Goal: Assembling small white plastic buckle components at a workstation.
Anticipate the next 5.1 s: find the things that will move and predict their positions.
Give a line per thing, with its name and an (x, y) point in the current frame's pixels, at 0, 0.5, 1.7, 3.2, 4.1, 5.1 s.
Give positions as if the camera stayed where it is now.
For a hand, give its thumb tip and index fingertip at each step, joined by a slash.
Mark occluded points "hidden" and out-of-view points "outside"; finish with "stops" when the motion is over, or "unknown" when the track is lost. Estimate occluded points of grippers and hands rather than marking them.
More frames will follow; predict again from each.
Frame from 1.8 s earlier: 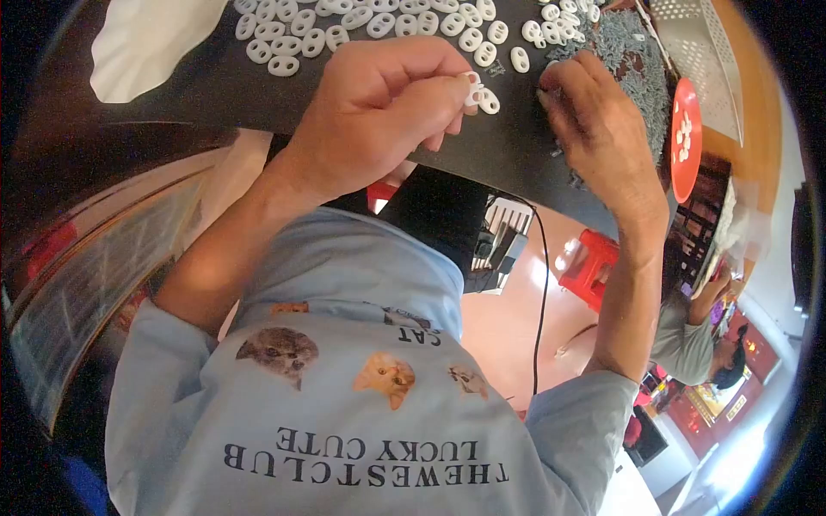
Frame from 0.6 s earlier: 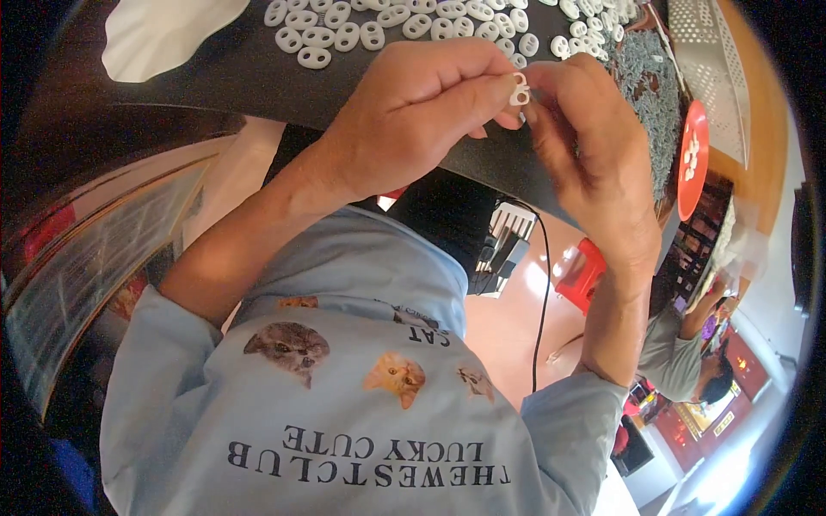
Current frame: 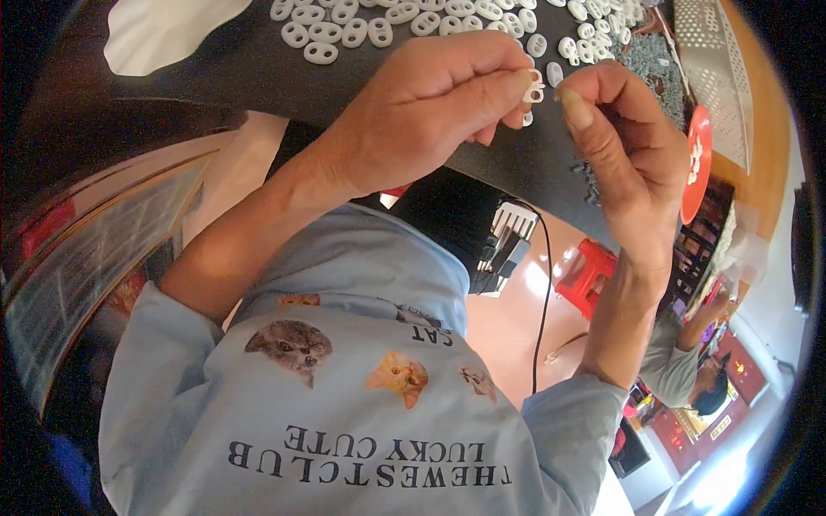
white plastic buckle insert: (534, 86) (536, 95) (536, 100) (529, 111) stops
small metal spring: (556, 95) (549, 95) (548, 98) (539, 111) (540, 121) (543, 119)
left hand: (524, 84)/(530, 107) (532, 101)/(530, 115) (534, 101)/(528, 129) (522, 107)/(514, 137) (519, 112)/(506, 143) (520, 112)/(509, 137)
right hand: (567, 108)/(566, 96) (557, 107)/(559, 105) (556, 103)/(553, 100) (547, 104)/(549, 119) (605, 93)/(599, 88) (571, 48)/(577, 28)

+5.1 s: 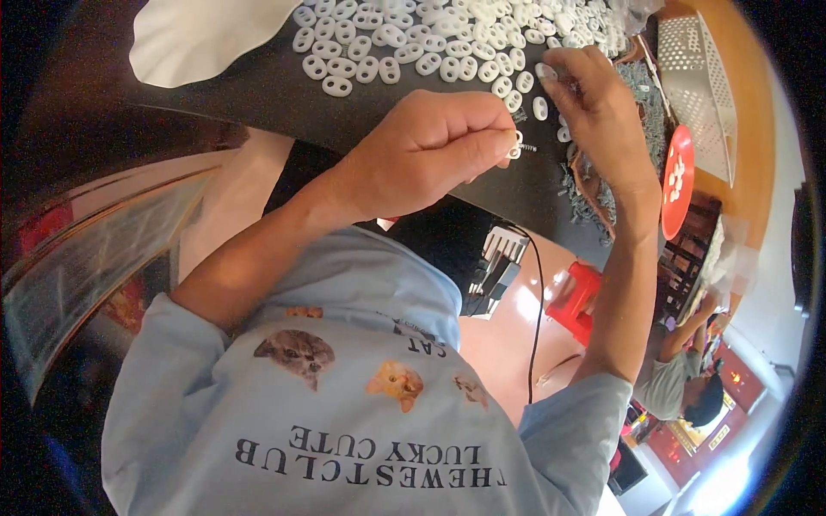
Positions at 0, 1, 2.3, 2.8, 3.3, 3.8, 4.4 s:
white plastic buckle insert: (514, 144) (512, 141) (510, 125) (509, 126) (505, 126) (507, 139) (509, 135)
small metal spring: (528, 148) (526, 143) (525, 125) (520, 125) (516, 125) (519, 138) (519, 134)
white oval two-hole buckle shell: (547, 74) (543, 66) (541, 83) (526, 119) (530, 126) (535, 137) (531, 135)
left hand: (508, 143)/(499, 164) (504, 140)/(492, 159) (503, 127)/(496, 149) (498, 124)/(499, 150) (492, 119)/(497, 150) (501, 139)/(500, 160) (502, 135)/(498, 158)
right hand: (556, 81)/(561, 63) (562, 72)/(563, 58) (542, 87)/(541, 96) (524, 102)/(509, 120) (547, 115)/(530, 134) (553, 129)/(535, 138) (548, 125)/(532, 140)

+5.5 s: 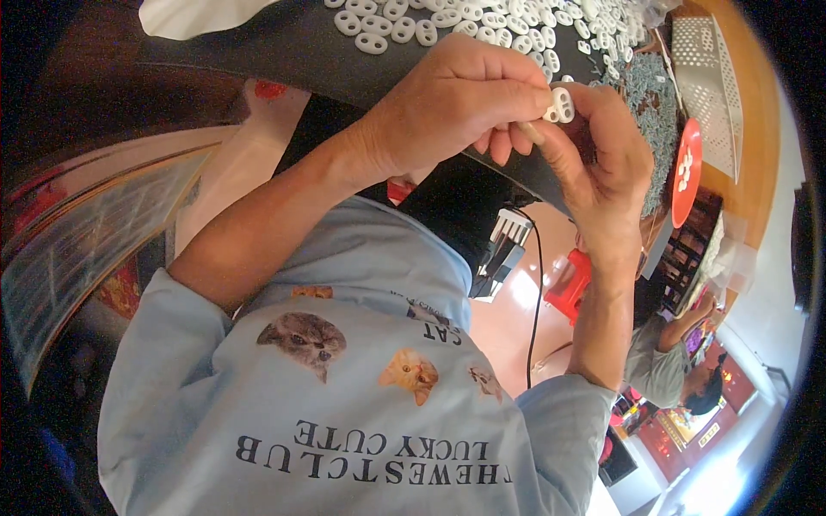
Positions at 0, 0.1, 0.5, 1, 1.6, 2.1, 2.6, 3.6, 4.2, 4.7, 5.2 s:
white plastic buckle insert: (551, 107) (553, 109) (559, 118) (562, 125) hidden hidden hidden hidden hidden hidden hidden
white oval two-hole buckle shell: (563, 106) (564, 108) (551, 124) (556, 131) (551, 133) (551, 136) (549, 132) (549, 136) stops
left hand: (546, 99)/(544, 126) (545, 102)/(543, 129) (554, 98)/(545, 124) (556, 116)/(546, 126) (554, 117)/(537, 135) (551, 119)/(532, 136) (555, 117)/(533, 132) (553, 119)/(531, 138) (553, 125)/(526, 141) stops
right hand: (531, 128)/(557, 102) (533, 130)/(560, 101) (541, 138)/(559, 107) (541, 142)/(562, 115) (542, 148)/(557, 115) (538, 147)/(558, 118) (540, 141)/(555, 117) (527, 146)/(553, 123) (525, 146)/(551, 127) (517, 150)/(547, 123) (517, 141)/(539, 122)

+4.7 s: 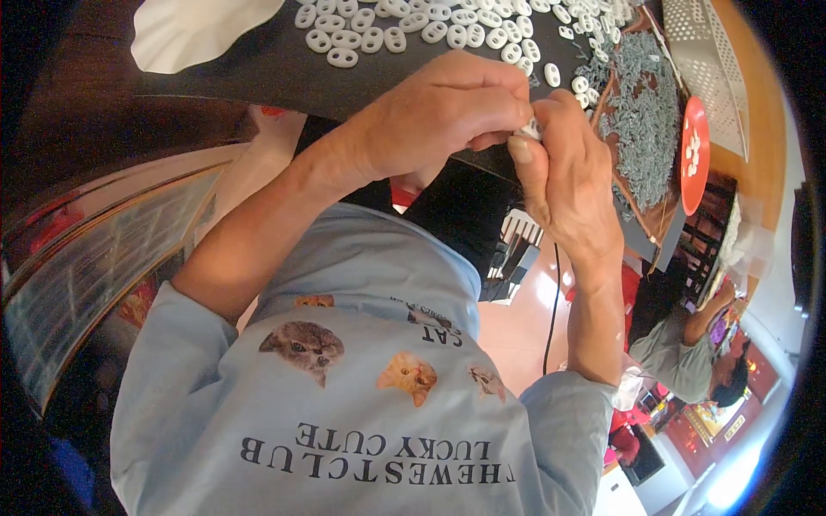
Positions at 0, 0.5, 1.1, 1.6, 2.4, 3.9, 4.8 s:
white plastic buckle insert: hidden hidden hidden hidden hidden (557, 56) (533, 77)
left hand: (528, 113)/(502, 138) (525, 116)/(501, 138) (524, 118)/(494, 139) (523, 118)/(498, 139) (518, 120)/(498, 138) (535, 73)/(542, 96) (531, 85)/(542, 96)
right hand: (499, 145)/(528, 114) (497, 136)/(520, 114) (506, 153)/(528, 122) (546, 132)/(539, 139) (654, 87)/(653, 81) (568, 71)/(567, 57) (558, 90)/(559, 73)

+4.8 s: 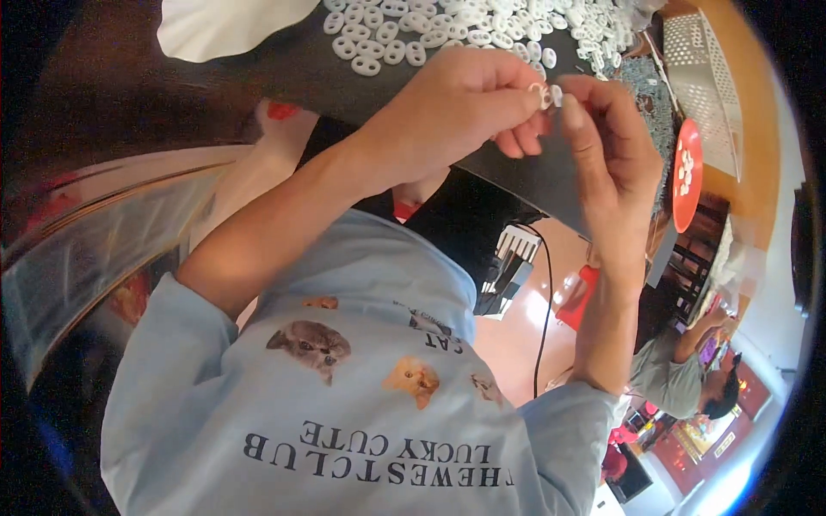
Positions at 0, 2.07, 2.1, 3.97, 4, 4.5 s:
white plastic buckle insert: (542, 95) (527, 93) (526, 93) (525, 82) (525, 82) (531, 87)
left hand: (540, 103)/(549, 113) (520, 96)/(523, 116) (520, 96)/(522, 116) (517, 81)/(537, 98) (517, 81)/(536, 98) (523, 88)/(529, 103)
right hand: (564, 108)/(566, 93) (591, 71)/(597, 68) (588, 69)/(596, 66) (569, 74)/(557, 87) (568, 73)/(556, 86) unknown

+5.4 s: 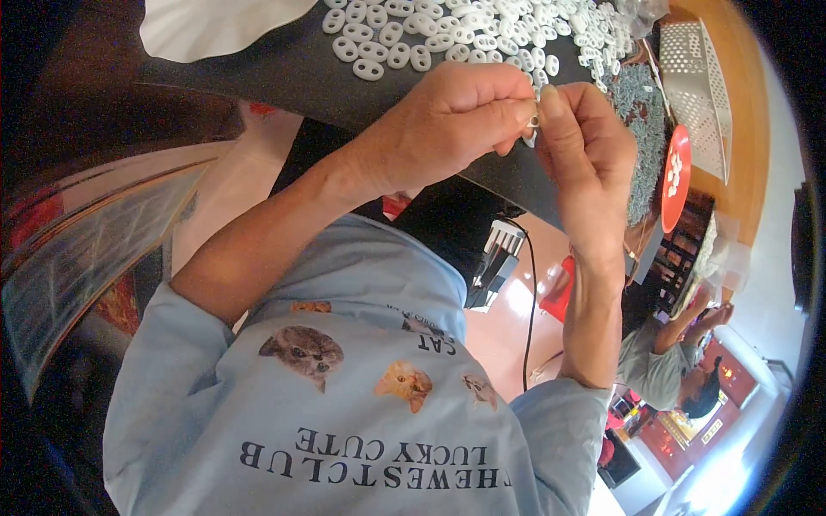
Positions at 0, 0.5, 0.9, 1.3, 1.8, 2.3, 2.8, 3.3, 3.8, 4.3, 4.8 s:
right hand: (547, 96)/(541, 121) (557, 111)/(546, 122) (548, 120)/(542, 128) (613, 132)/(613, 121) (605, 99)/(605, 82) (601, 83)/(600, 66) (595, 89)/(595, 77) (590, 82)/(590, 70) (585, 92)/(587, 79) (574, 100)/(580, 87) (566, 86)/(577, 83)

